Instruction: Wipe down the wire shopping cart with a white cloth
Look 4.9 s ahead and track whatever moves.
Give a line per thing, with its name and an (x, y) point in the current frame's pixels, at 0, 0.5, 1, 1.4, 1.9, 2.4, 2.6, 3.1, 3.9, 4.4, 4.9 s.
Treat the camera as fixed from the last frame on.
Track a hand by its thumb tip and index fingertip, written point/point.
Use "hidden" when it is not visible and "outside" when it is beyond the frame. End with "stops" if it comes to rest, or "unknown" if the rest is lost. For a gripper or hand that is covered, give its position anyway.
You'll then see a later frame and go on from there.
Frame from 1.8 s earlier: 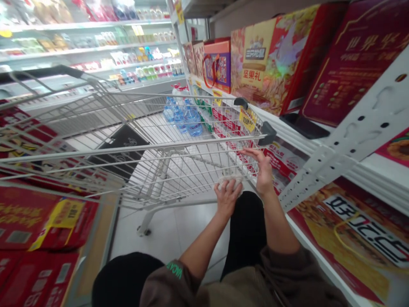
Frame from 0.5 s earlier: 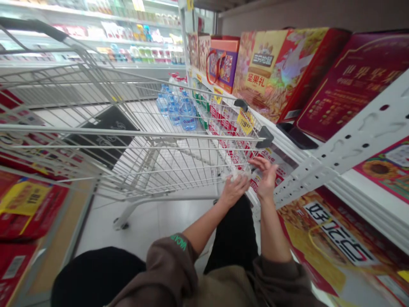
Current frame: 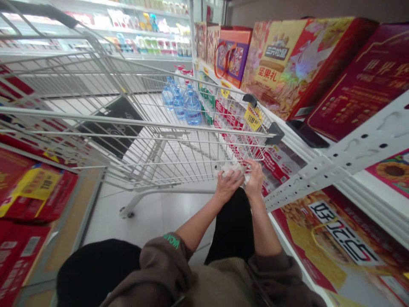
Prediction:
white cloth: (231, 171) (217, 172) (206, 177) (181, 183) (148, 188) (114, 193) (111, 179) (104, 182) (75, 180) (100, 186) (111, 190)
wire shopping cart: (152, 136) (153, 136) (148, 138) (152, 140) (155, 140) (157, 141) (158, 141) (154, 141) (144, 144) stops
left hand: (237, 181)/(243, 178) (223, 181)/(229, 177) (212, 182)/(218, 177) (187, 186)/(191, 178) (158, 195)/(162, 184) (125, 197)/(124, 187) (126, 186)/(122, 177) (119, 189)/(117, 178) (90, 181)/(84, 174) (114, 194)/(110, 183) (120, 199)/(116, 187)
right hand: (255, 167)/(242, 162) (234, 168)/(226, 160) (234, 167)/(226, 160) (231, 165)/(224, 162) (230, 167)/(224, 163) (231, 169)/(226, 165) (231, 169)/(227, 165) (224, 178)/(224, 168) (166, 175)/(178, 173) stops

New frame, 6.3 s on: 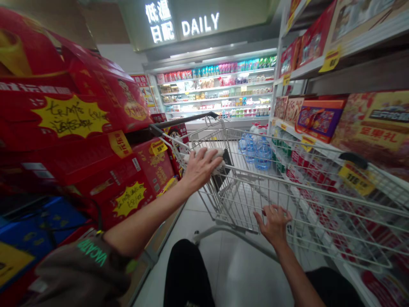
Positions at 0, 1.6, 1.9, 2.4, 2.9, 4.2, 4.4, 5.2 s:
white cloth: (206, 158) hidden (192, 139) (196, 144) (169, 122) (179, 120) (181, 119) (187, 117)
wire shopping cart: (249, 181) (245, 168) (247, 166) (247, 161) (242, 162) (238, 156) (243, 159) (239, 151)
right hand: (255, 211)/(264, 216) (258, 199)/(265, 202) (264, 196)/(270, 197) (257, 183)/(264, 170) (224, 172)/(230, 169) (254, 159)/(256, 166) (265, 157)/(259, 162) (270, 158)/(249, 155)

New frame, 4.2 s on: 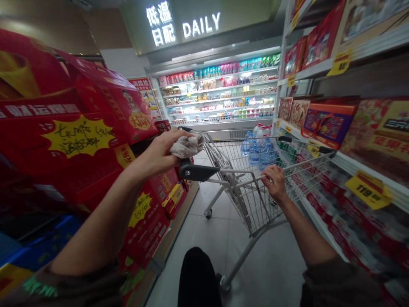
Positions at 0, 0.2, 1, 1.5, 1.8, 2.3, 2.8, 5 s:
white cloth: (187, 145) (188, 143) (194, 137) (196, 134) (194, 133) (239, 143) hidden (191, 164)
wire shopping cart: (246, 177) (250, 176) (248, 176) (246, 174) (249, 173) (252, 176) (260, 179) hidden
right hand: (262, 176)/(264, 182) (274, 176)/(267, 178) (283, 190)/(259, 180) (332, 183)/(292, 177) (339, 177)/(302, 175) (340, 208)/(333, 164) (326, 170)/(343, 162) unknown

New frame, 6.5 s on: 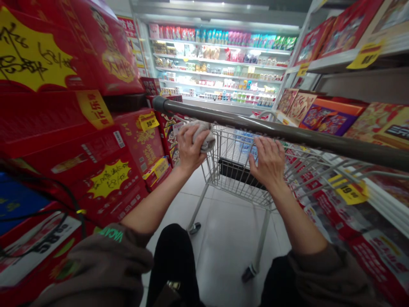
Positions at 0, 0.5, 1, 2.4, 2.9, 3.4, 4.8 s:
white cloth: (199, 136) (209, 136) (206, 136) (219, 133) (231, 138) (247, 144) (251, 146)
wire shopping cart: (246, 162) (246, 161) (246, 163) (254, 159) (256, 162) (256, 165) (258, 166)
left hand: (203, 145)/(208, 132) (208, 144)/(212, 128) (206, 147)/(211, 131) (215, 145)/(225, 130) (232, 146)/(242, 131) (240, 153)/(253, 137) (249, 156)/(258, 137)
right hand: (251, 156)/(253, 138) (247, 150)/(251, 141) (243, 151)/(251, 140) (252, 149)/(255, 137) (254, 152)/(256, 138) (256, 154)/(256, 139) (296, 169)/(300, 148)

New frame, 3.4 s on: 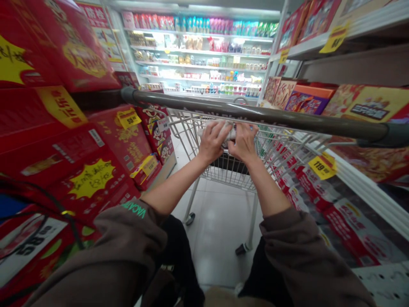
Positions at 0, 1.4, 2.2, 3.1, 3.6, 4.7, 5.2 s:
white cloth: (222, 132) (225, 133) (262, 142) (253, 154) (267, 156) (253, 145) (252, 149)
wire shopping cart: (233, 152) (234, 152) (234, 148) (236, 146) (237, 147) stops
left hand: (217, 141)/(226, 124) (224, 143)/(230, 124) (259, 150)/(270, 135) (258, 161)/(268, 152) (275, 165)/(287, 160) (255, 155)/(267, 149) (258, 158)/(265, 154)
right hand: (230, 140)/(231, 126) (266, 151)/(268, 131) (293, 164)/(301, 143) (289, 165)/(295, 143) (296, 167)/(304, 146) (285, 152)/(291, 131) (282, 150)/(287, 134)

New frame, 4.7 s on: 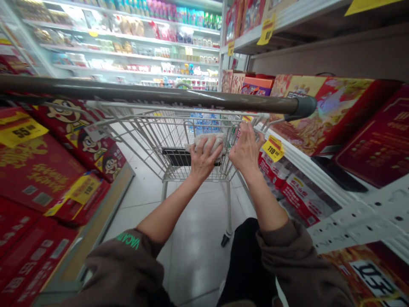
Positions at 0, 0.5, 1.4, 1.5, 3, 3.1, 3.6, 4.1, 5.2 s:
white cloth: (207, 143) (208, 148) (199, 158) (192, 158) (167, 154) (159, 145) (140, 140) (115, 148) (132, 164)
wire shopping cart: (192, 145) (191, 146) (183, 152) (182, 153) (178, 151) (176, 152) (169, 152) (167, 155) (162, 154)
left hand: (212, 154)/(222, 146) (215, 157)/(222, 150) (208, 165)/(216, 158) (200, 167)/(208, 159) (171, 162)/(182, 155) (165, 155)/(173, 146) (147, 151)/(153, 141) (126, 156)/(124, 142) (139, 169)/(139, 157)
right hand: (238, 146)/(239, 124) (236, 145)/(236, 127) (233, 150)/(235, 130) (233, 151)/(235, 132) (192, 153)/(192, 140) (191, 153)/(192, 141) (188, 154)/(190, 145) (185, 157)/(187, 149) (185, 166)/(183, 158)

